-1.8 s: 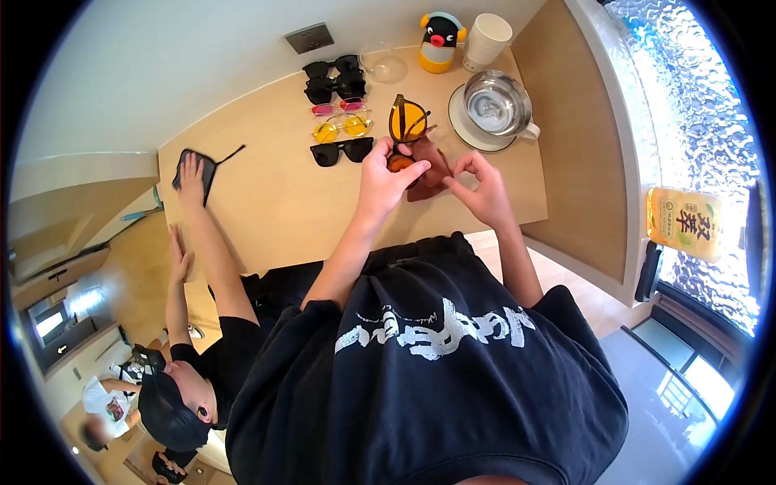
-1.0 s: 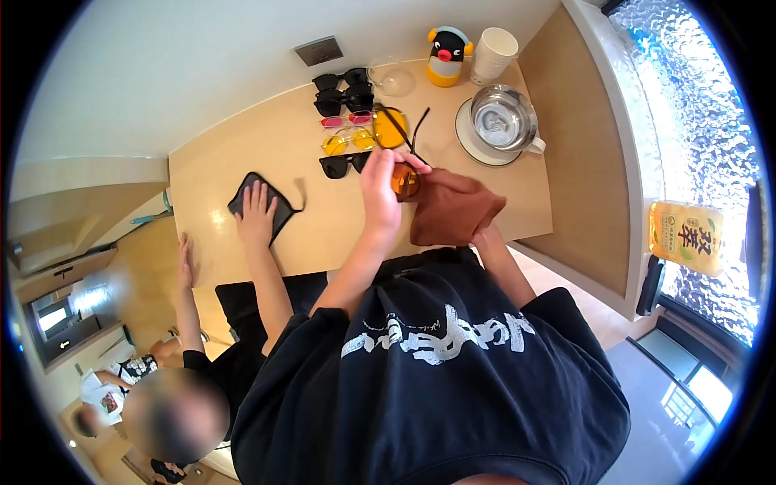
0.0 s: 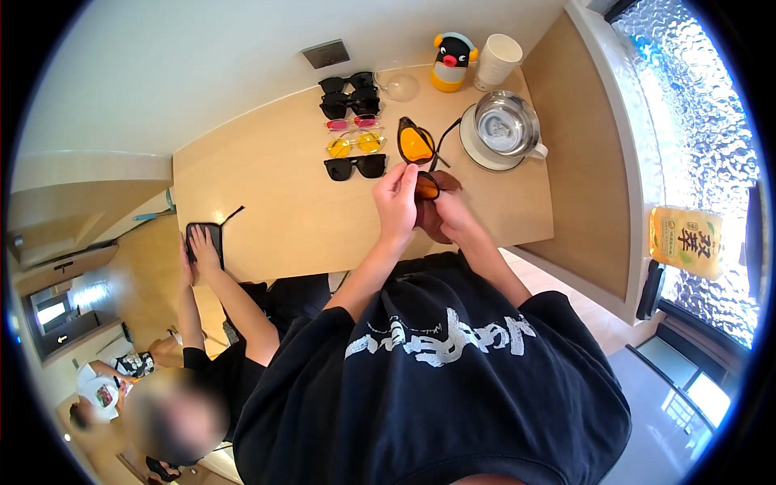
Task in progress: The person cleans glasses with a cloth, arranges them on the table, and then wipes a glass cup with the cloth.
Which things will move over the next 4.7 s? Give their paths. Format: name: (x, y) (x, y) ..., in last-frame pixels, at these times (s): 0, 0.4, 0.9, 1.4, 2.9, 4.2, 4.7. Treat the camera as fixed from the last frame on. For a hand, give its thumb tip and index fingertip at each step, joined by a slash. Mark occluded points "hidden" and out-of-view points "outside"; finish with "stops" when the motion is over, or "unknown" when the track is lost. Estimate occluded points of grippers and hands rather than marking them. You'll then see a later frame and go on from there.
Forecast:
dark-framed sunglasses with orange lenses: (421, 166) (422, 171) (394, 164) (416, 172) (408, 155) (446, 181) (442, 188)
brown cleaning cloth: (436, 204) (460, 175) (516, 156) (460, 148) (494, 167) (459, 154) (457, 159)
left hand: (411, 165)/(424, 168) (414, 170)/(426, 180) (384, 158)/(394, 172) (411, 165)/(415, 180) (400, 151)/(411, 163) (448, 176)/(449, 186) (440, 180)/(442, 189)
right hand: (422, 183)/(412, 182) (470, 156)/(463, 150) (531, 155)/(518, 143) (487, 155)/(479, 142) (524, 163)/(506, 156) (464, 138)/(458, 133) (459, 150)/(453, 143)

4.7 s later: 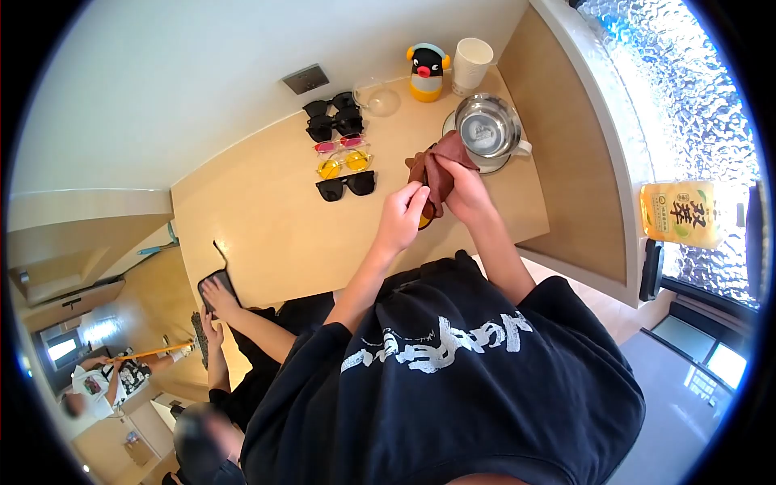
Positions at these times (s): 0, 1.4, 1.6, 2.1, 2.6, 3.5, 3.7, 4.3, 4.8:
dark-framed sunglasses with orange lenses: (427, 198) (415, 181) (388, 164) (407, 151) (408, 154) (412, 162) (413, 167) (403, 174) (399, 175)
brown cleaning cloth: (439, 167) (456, 162) (464, 155) (446, 184) (468, 165) (439, 201) (439, 203) (431, 209) (430, 209)
left hand: (423, 190)/(427, 198) (409, 178)/(421, 193) (377, 159)/(398, 168) (399, 153)/(418, 143) (397, 152)/(420, 148) (410, 169)/(425, 160) (415, 171)/(429, 167) (406, 173)/(418, 176) (394, 171)/(413, 180)
right hand: (439, 159)/(433, 152) (478, 140)/(455, 137) (489, 141)/(457, 131) (436, 194)/(431, 174) (464, 194)/(474, 155) (412, 201)/(419, 185) (427, 184)/(425, 173) (413, 202)/(415, 177) (419, 210)/(420, 178)

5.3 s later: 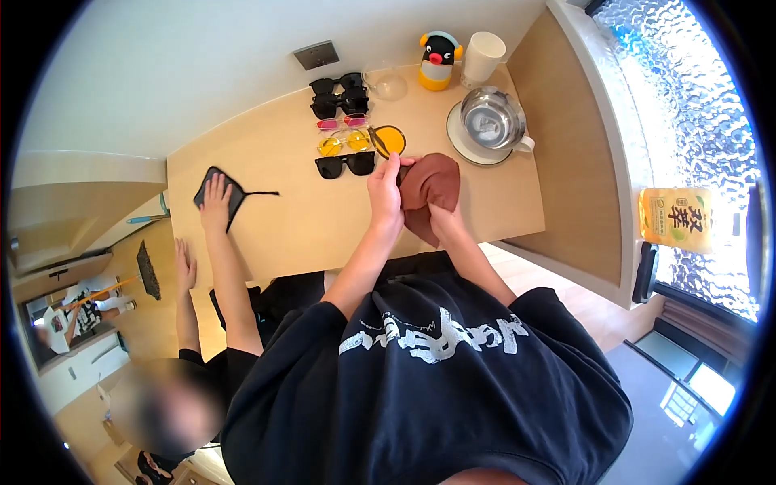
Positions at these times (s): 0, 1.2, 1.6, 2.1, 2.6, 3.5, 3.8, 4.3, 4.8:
dark-framed sunglasses with orange lenses: (395, 158) (392, 186) (405, 210) (414, 216) (430, 198) (394, 192) (426, 210) (438, 199) (410, 203)
brown cleaning cloth: (429, 190) (467, 148) (411, 186) (462, 139) (360, 211) (443, 183) (444, 150) (451, 185) (449, 199)
left hand: (389, 154)/(407, 164) (388, 184)/(392, 201) (413, 216)/(400, 217) (420, 224)/(409, 222) (435, 208)/(431, 213) (390, 185)/(400, 201) (420, 212)/(412, 209) (440, 202)/(428, 186) (404, 208)/(405, 206)
right hand: (426, 178)/(426, 162) (478, 128)/(464, 127) (427, 171)/(414, 176) (494, 131)/(476, 122) (414, 195)/(410, 197) (487, 153)/(471, 151) (456, 165)/(446, 173) (476, 157)/(459, 167) (483, 179)/(467, 173)

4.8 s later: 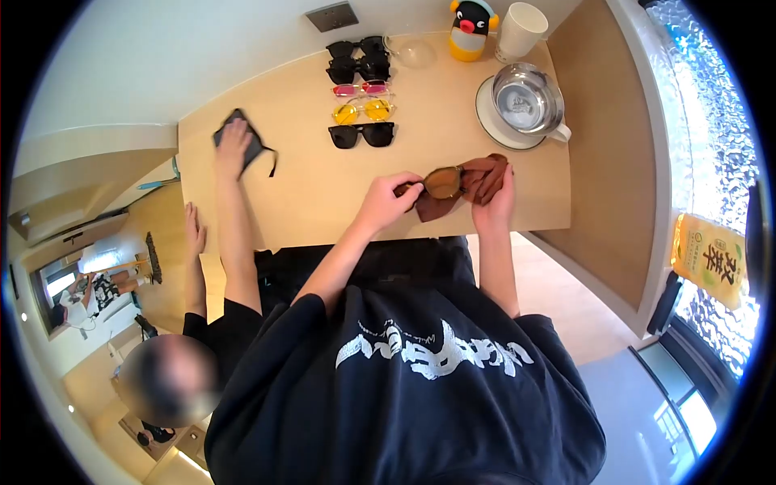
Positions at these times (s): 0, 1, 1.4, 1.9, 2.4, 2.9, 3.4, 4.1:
dark-framed sunglasses with orange lenses: (427, 184) (360, 152) stops
brown cleaning cloth: (470, 184) (478, 189) (479, 190) (477, 187) (510, 154) (521, 183) (535, 198) (475, 208)
clear glass cup: (410, 50) (410, 50) (410, 50) (418, 49) (471, 165) (489, 185) (503, 165) (476, 172)
left hand: (419, 190)/(420, 187) (355, 157)/(354, 148) (373, 105)/(362, 90) (424, 57)/(396, 17) (471, 185)/(480, 117) (502, 214)/(553, 182) (488, 161)/(471, 134) (455, 133)/(481, 141)
right hand: (511, 167)/(493, 157) (512, 203)/(509, 200) (513, 203)/(508, 197) (520, 206)/(515, 194) (497, 211)/(490, 197) (496, 223)/(491, 219) (512, 203)/(522, 180) (445, 212)/(456, 183)

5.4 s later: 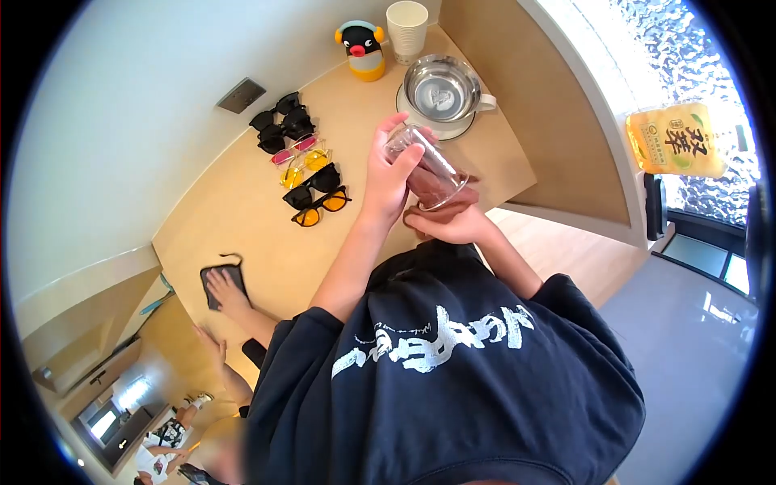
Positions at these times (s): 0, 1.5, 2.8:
clear glass cup: (426, 166) (428, 174) (393, 159)
left hand: (417, 144)/(406, 116) (425, 158)/(414, 129) (376, 140)/(382, 127)

